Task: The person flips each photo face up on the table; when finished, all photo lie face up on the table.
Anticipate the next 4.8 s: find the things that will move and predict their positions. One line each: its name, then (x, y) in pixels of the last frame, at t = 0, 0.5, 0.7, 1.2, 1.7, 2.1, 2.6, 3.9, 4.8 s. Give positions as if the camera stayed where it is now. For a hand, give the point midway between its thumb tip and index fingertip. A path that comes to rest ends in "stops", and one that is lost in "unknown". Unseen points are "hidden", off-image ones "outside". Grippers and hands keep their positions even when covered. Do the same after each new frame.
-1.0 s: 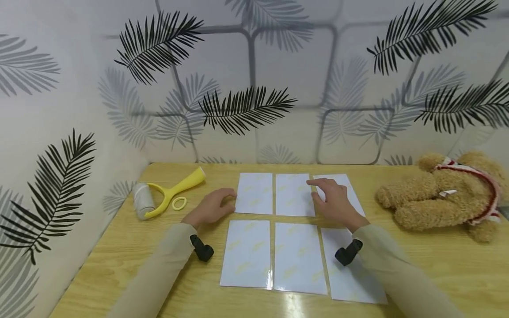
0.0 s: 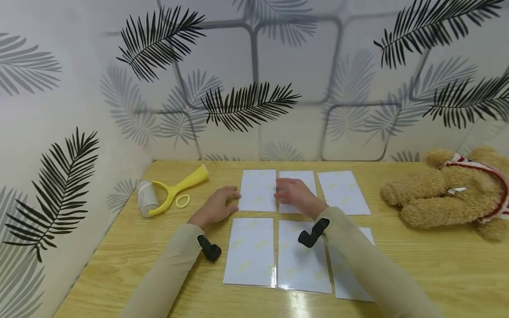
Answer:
potted plant photo: (258, 190) (256, 185) (253, 182) (253, 182) (253, 180) (249, 181) (251, 182) (263, 190) (253, 191)
left hand: (241, 199) (242, 199) (242, 198) (241, 193) (241, 178) (240, 173) (249, 169) (255, 198) (245, 194)
right hand: (276, 179) (272, 174) (265, 174) (262, 179) (265, 180) (258, 183) (254, 169) (274, 186) (267, 184)

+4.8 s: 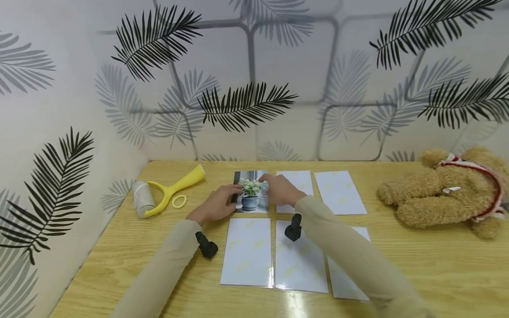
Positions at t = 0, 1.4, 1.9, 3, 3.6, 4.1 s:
left hand: (242, 194) (283, 199) (283, 200) (273, 176) (277, 175) (284, 174)
right hand: (264, 184) (314, 185) (305, 180) (297, 180) (289, 186) (290, 181)

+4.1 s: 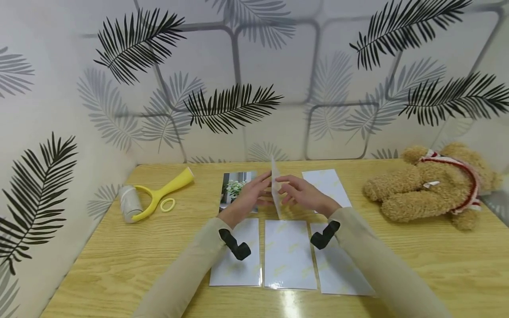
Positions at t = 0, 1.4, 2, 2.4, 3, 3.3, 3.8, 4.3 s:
pink flowers photo: (276, 187) (291, 196) (278, 192) (278, 193) (279, 189) stops
left hand: (272, 174) (283, 203) (273, 201) (273, 201) (282, 194) (298, 196) (312, 204) (311, 205)
right hand: (278, 181) (298, 190) (287, 187) (288, 189) (313, 184) (324, 184) (330, 185) (333, 176)

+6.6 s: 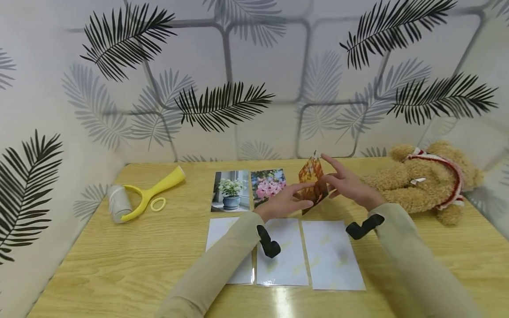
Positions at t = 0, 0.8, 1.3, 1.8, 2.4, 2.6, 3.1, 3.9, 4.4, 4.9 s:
autumn leaves photo: (313, 183) (319, 193) (312, 190) stops
red flower photo: (230, 248) (230, 248) (230, 248) (230, 248) (230, 248) (230, 248) (230, 248) (220, 245) (218, 242) (216, 239)
left hand: (311, 191) (311, 205) (304, 202) (305, 203) (273, 213) (253, 225) (212, 252) (209, 254) (208, 242) (201, 228)
right hand: (317, 165) (323, 187) (317, 186) (318, 187) (291, 204) (274, 218) (257, 224) (244, 227) (237, 231) (238, 229)

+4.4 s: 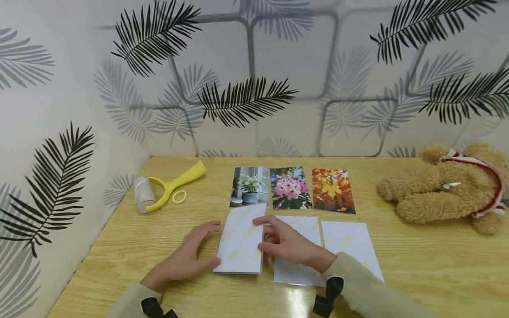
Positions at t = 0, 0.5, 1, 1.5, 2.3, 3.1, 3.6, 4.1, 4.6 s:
red flower photo: (241, 238) (238, 235) (239, 239) (240, 233) (254, 240) (248, 249) (247, 245) (246, 238) (246, 238)
left hand: (227, 236) (221, 223) (225, 223) (234, 226) (251, 239) (242, 251) (241, 245) (253, 239) (282, 254)
right hand: (256, 227) (257, 226) (255, 231) (257, 220) (263, 207) (256, 234) (255, 231) (288, 219) (305, 218)

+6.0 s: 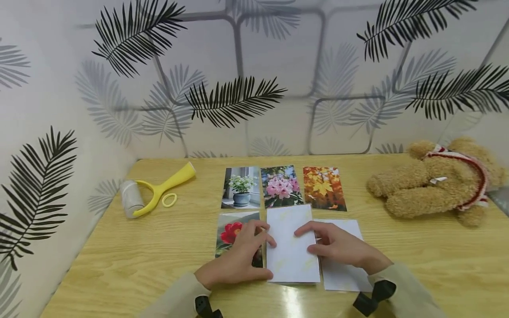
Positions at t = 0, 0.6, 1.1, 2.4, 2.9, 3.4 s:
sunset reeds photo: (292, 243) (289, 237) (284, 238) (295, 254) (308, 254) (301, 256)
left hand: (275, 250) (271, 224) (273, 221) (294, 251) (295, 270) (287, 267)
right hand: (297, 235) (296, 228) (288, 227) (300, 213) (307, 230) (299, 234)

